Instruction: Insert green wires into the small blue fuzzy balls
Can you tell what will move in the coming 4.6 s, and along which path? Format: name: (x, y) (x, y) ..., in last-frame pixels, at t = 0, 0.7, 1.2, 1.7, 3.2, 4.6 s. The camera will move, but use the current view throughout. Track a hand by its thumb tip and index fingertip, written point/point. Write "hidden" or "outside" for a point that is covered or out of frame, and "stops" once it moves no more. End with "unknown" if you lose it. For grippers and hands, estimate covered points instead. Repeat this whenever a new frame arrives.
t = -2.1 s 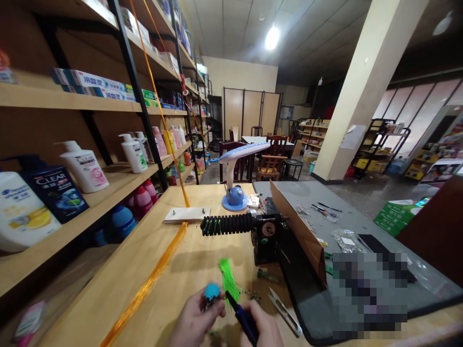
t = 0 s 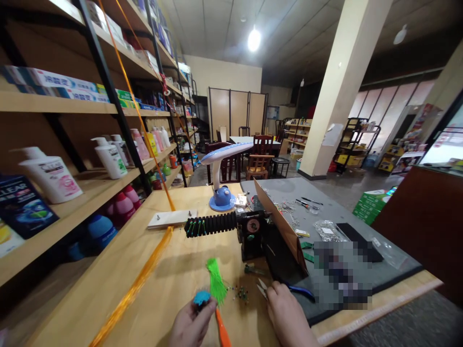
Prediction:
metal thread snips: (264, 290) (264, 290) (246, 291) (228, 293) (219, 295) (221, 296)
left hand: (215, 300)/(212, 308) (213, 294)/(207, 306) (211, 292)/(209, 304) (215, 290)/(210, 305) (218, 295)/(214, 309) (220, 295)/(216, 306)
right hand: (278, 301)/(264, 297) (282, 299)/(268, 291) (281, 297)/(270, 288) (236, 302)/(232, 311) (227, 298)/(226, 317) (227, 300)/(226, 319)

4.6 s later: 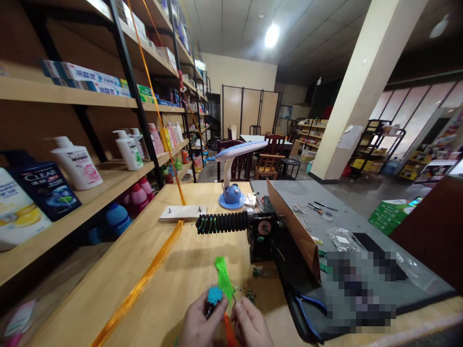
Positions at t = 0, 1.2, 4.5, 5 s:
bunch of small blue fuzzy balls: (215, 297) (203, 290) (212, 273) hidden
left hand: (230, 297)/(224, 308) (217, 287)/(212, 300) (225, 270)/(221, 279) unknown
right hand: (236, 303)/(233, 321) (267, 276)/(258, 270) (255, 261)/(255, 271) (258, 270)/(259, 266)

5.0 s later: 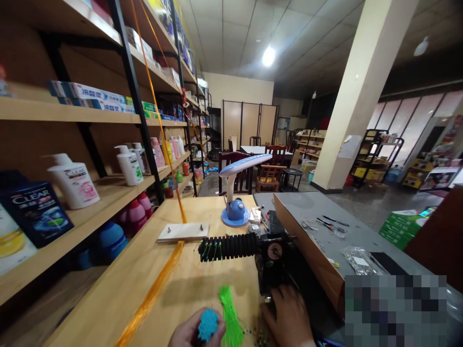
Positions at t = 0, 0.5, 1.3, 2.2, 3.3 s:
right hand: (268, 301)/(269, 295) (235, 326)/(224, 313) (229, 331)/(223, 329) (223, 333)/(218, 334) outside/(218, 344)

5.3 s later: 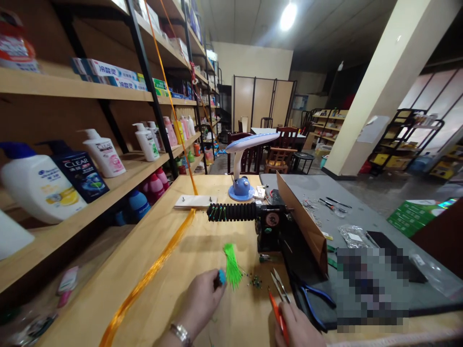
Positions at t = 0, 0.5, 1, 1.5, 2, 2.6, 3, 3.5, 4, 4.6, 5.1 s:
bunch of small blue fuzzy balls: (221, 278) (223, 270) (223, 262) (234, 267) (234, 262) (234, 248) (230, 244) (233, 248) (233, 250) (233, 250) (229, 247)
slim orange craft tool: hidden (281, 312) (279, 301) hidden hidden (277, 296) stops
small lighter: (269, 258) (269, 258) (269, 258) (269, 258) (266, 259) (262, 259) (259, 260) (260, 252) (257, 252) (257, 252) (252, 260)
left hand: (224, 280)/(223, 291) (230, 275)/(225, 284) (234, 265)/(227, 277) (248, 272)/(242, 278) (247, 268)/(242, 272) (247, 252)/(245, 258) (245, 249)/(241, 248) (245, 254)/(244, 255) (245, 254)/(242, 256) (245, 254)/(241, 256) (242, 246)/(236, 256)

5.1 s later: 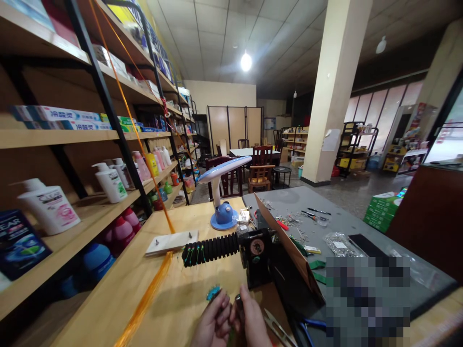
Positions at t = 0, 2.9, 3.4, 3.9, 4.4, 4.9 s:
left hand: (228, 287)/(223, 303) (229, 290)/(225, 289) stops
right hand: (242, 284)/(235, 319) (235, 285)/(231, 305) stops

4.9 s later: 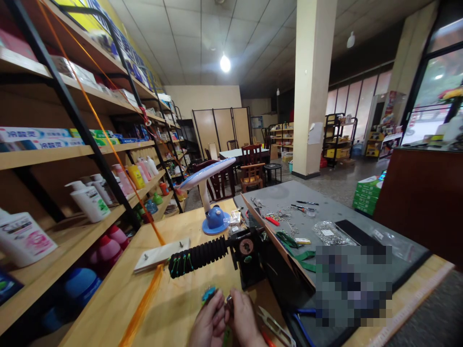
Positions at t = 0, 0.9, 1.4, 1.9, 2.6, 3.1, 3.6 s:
bunch of small blue fuzzy balls: (209, 294) (208, 296) (207, 314) (205, 323) outside outside outside
small lighter: (230, 302) (233, 295) (250, 291) (253, 290) stops
left hand: (224, 294)/(219, 296) (221, 289)/(214, 306) (218, 303)/(217, 311) (218, 311)/(215, 320) outside outside outside
right hand: (226, 287)/(225, 307) (233, 281)/(230, 308) (250, 291)/(254, 287) (251, 284)/(252, 285) outside outside outside

